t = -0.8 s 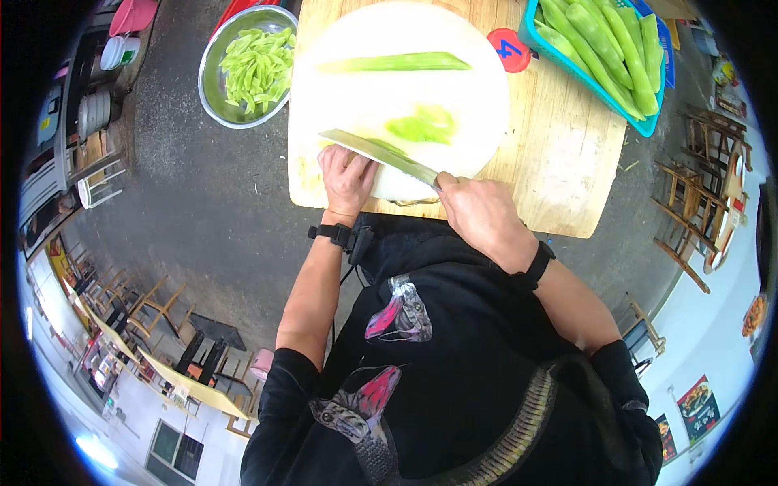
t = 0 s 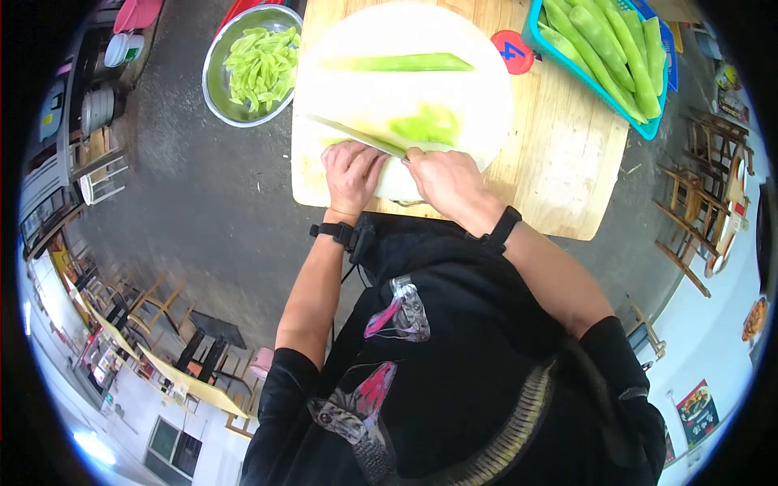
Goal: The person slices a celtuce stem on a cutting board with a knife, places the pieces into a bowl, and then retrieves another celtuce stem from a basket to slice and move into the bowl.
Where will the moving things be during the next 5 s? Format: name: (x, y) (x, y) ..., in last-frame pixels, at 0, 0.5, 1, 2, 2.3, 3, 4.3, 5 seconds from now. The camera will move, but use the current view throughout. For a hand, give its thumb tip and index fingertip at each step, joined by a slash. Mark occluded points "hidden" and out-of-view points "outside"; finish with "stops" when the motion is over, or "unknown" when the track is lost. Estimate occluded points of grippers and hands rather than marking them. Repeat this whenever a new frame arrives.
cleaver knife: (365, 139) (383, 151) (390, 156) (402, 154) (380, 154) stops
left hand: (382, 158)/(377, 152) (377, 159)/(373, 152) (375, 160)/(371, 153) (367, 158)/(364, 151) (365, 160)/(362, 152) (365, 159)/(362, 151) (361, 160)/(356, 151) (360, 161)/(356, 150)
right hand: (414, 166)/(425, 166) (433, 185)/(445, 186) (440, 188)/(452, 189) (439, 181)/(451, 182) (431, 185)/(443, 185) (435, 188)/(446, 187) (423, 186)/(435, 185) (438, 190)/(442, 185)

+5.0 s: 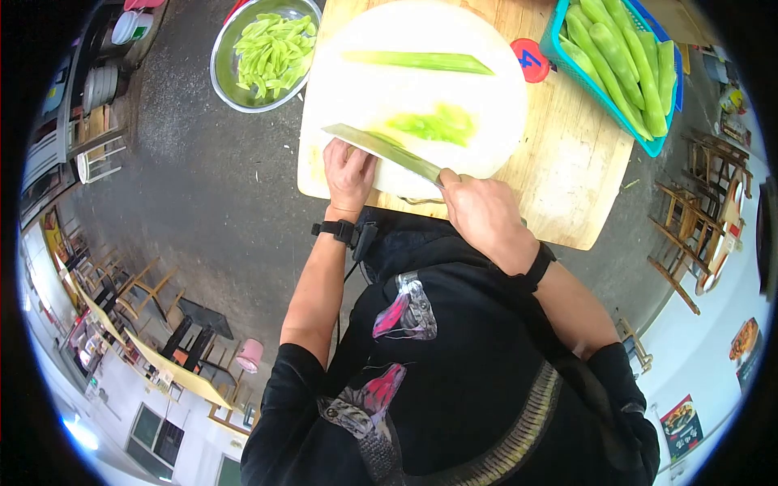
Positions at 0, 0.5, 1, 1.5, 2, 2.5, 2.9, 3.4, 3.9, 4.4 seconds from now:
cleaver knife: (391, 152) (385, 146) (391, 145) (379, 146) (377, 147) (387, 149) (384, 130) (375, 147) (383, 150) (380, 137)
peeled celtuce stem piece: (374, 135) (372, 136) (363, 136) (366, 134) (367, 134) (367, 136) (358, 135) (362, 135) (363, 137) (353, 137)
right hand: (451, 190)/(455, 186) (436, 178)/(443, 178) (431, 174)/(444, 177) (434, 181)/(443, 180) (442, 185)/(443, 178) (434, 178)/(442, 178) (425, 162)/(437, 163) (437, 184)/(439, 179) (432, 183)/(444, 185) (412, 165)/(424, 166)

